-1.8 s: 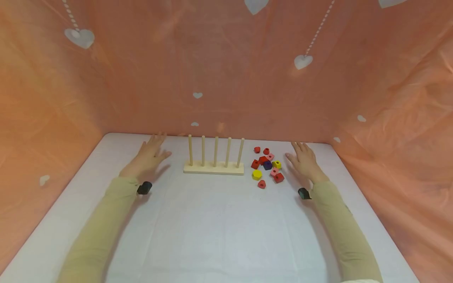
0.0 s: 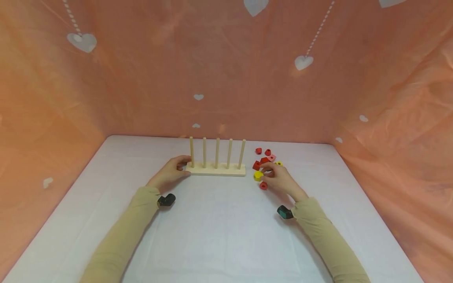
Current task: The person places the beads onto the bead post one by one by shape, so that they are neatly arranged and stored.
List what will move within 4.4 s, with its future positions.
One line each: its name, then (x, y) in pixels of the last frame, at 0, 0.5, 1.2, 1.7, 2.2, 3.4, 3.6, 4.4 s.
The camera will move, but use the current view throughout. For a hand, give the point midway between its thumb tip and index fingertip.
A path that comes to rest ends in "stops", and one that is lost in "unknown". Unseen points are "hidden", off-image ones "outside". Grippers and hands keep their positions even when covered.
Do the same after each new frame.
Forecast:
yellow faceted bead: (258, 176) (259, 176) (256, 177) (255, 177) (263, 163) (201, 140) (191, 140) (189, 148)
right hand: (257, 173) (255, 173) (253, 177) (251, 178) (258, 164) (198, 140) (188, 140) (187, 146)

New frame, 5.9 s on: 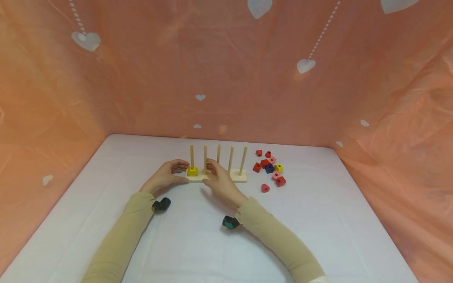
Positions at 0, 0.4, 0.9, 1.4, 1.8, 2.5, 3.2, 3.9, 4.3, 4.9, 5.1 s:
red faceted bead: (280, 182) (280, 182) (280, 182) (280, 182) (281, 181) (286, 169) (262, 146) (224, 135) (206, 136) (191, 142) (190, 142)
right hand: (201, 169) (219, 172) (260, 166) (277, 176) (277, 180) (283, 169) (260, 147) (223, 136) (205, 137) (188, 141) (188, 141)

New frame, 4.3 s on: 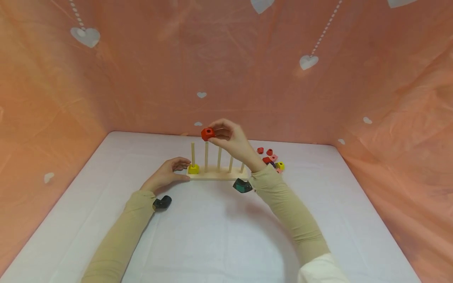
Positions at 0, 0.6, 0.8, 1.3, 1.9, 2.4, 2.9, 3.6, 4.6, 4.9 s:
red faceted bead: (207, 134) (192, 139) (191, 139) (193, 150) (193, 163) stops
right hand: (206, 134) (189, 139) (189, 139) (192, 149) (193, 162) (201, 164) (226, 170) (276, 163) (278, 162) (278, 165)

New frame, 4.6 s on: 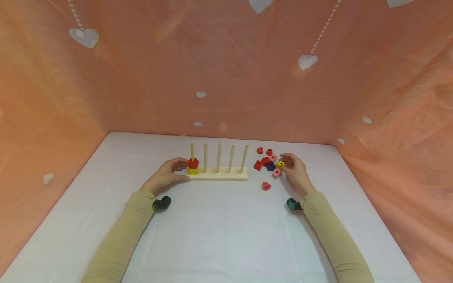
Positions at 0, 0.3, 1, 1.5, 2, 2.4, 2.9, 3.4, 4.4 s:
yellow faceted bead: (280, 164) (280, 165) (280, 146) (245, 125) (202, 132) (191, 140) (192, 144) (192, 151) (193, 157)
right hand: (277, 162) (278, 165) (277, 146) (242, 124) (199, 132) (188, 139) (189, 143) (191, 150) (207, 166)

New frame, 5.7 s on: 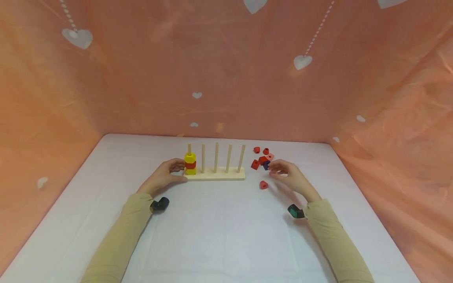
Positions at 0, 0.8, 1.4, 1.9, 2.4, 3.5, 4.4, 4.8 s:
coral red triangular bead: (263, 185) (263, 185) (263, 185) (262, 183) (261, 182) (245, 148) (204, 143) (204, 143)
right hand: (267, 171) (258, 180) (258, 182) (258, 184) (255, 184) (240, 149) (199, 143) (198, 142)

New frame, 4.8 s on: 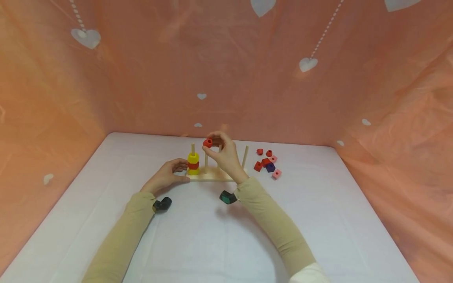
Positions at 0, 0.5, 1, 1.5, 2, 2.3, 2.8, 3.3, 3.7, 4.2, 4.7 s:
coral red triangular bead: (207, 143) (206, 150) (206, 166) (206, 172) stops
right hand: (202, 143) (202, 148) (202, 165) (204, 165) (213, 172) (228, 179) (261, 162) (266, 150) stops

